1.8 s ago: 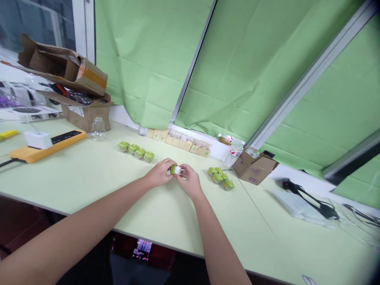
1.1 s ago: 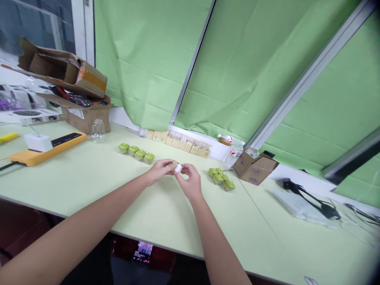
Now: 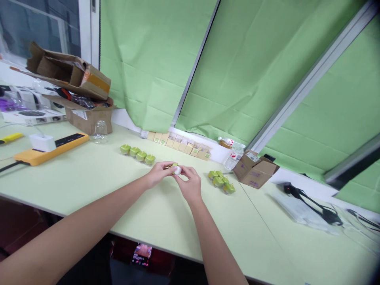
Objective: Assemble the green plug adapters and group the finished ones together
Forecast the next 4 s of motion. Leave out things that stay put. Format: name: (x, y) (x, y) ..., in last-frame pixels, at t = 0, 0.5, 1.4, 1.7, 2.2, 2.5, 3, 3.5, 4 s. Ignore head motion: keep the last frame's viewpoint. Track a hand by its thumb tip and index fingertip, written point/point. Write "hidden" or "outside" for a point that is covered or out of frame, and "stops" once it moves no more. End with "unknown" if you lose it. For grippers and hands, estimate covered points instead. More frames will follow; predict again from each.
green plug adapter: (176, 169) (177, 168) (178, 167) (177, 168) (175, 168) (175, 173) (179, 175) (183, 174) (183, 172)
left hand: (177, 168)/(179, 165) (177, 166)/(179, 163) (176, 164)/(179, 162) (176, 163)/(178, 161) (176, 163)/(177, 162) (181, 177)/(178, 164) (178, 180)/(179, 164) (171, 181)/(174, 181) (176, 188)/(178, 174)
right hand: (176, 175)/(177, 167) (178, 173)/(179, 166) (180, 170)/(185, 166) (184, 169)/(187, 165) (185, 171)/(191, 166) (183, 171)/(181, 170) (182, 172)/(183, 174) (187, 169)/(188, 172) (187, 169)/(187, 171)

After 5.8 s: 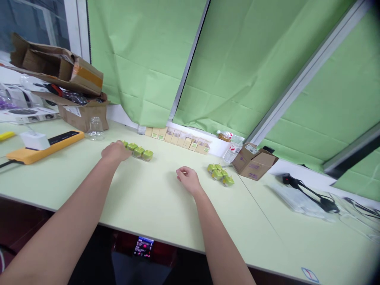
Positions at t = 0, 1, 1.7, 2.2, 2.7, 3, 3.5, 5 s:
green plug adapter: (228, 180) hidden hidden (189, 166) (183, 168) (188, 168) (185, 167) (178, 169)
clear plastic cover: (227, 184) hidden hidden hidden (181, 175) (177, 171) hidden hidden
right hand: (178, 171)/(177, 174) (235, 178)/(235, 178) (234, 174)/(232, 173) (191, 164)/(189, 167) (187, 164)/(186, 166) (191, 163)/(191, 165) (183, 169)/(184, 164) (182, 168)/(180, 171)

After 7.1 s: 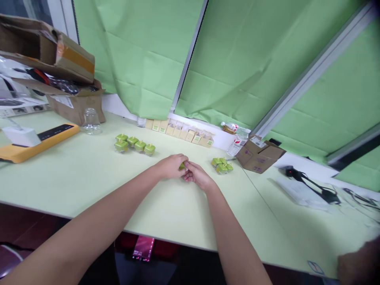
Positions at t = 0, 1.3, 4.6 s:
white round adapter insert: hidden (188, 170) (194, 175)

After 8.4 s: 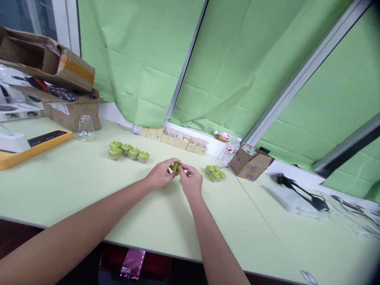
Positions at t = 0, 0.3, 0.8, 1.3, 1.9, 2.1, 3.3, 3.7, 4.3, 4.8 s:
right hand: (181, 168)/(179, 166) (181, 169)/(178, 168) (180, 170)/(177, 169) (176, 169)/(176, 166) (178, 170)/(176, 168) (178, 170)/(176, 168) (180, 167)/(179, 165) (180, 167)/(181, 167) (176, 169)/(179, 171) (184, 178)/(185, 182)

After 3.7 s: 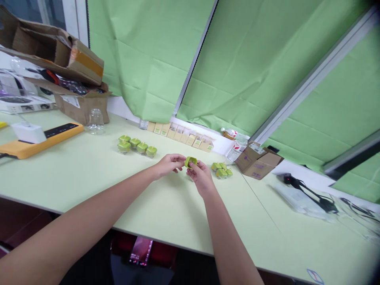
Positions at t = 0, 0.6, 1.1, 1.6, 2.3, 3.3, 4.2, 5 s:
green plug adapter: (191, 162) (187, 166) (179, 161) (179, 163) (180, 164) (178, 165) (176, 169) (176, 170)
white round adapter insert: hidden hidden hidden (192, 164) (190, 166) (184, 165) (180, 169) (179, 170)
left hand: (185, 164)/(187, 162) (189, 174)/(193, 160) (185, 168)/(185, 156) (183, 170)/(185, 159) (183, 170)/(186, 159) (182, 170)/(185, 162) (181, 176)/(180, 171) (181, 175)/(181, 172)
right hand: (189, 163)/(190, 163) (185, 165)/(188, 167) (192, 173)/(192, 177) (191, 165)/(193, 160) (190, 165)/(193, 161) (183, 167)/(185, 162) (180, 170)/(179, 167) (180, 171)/(178, 167)

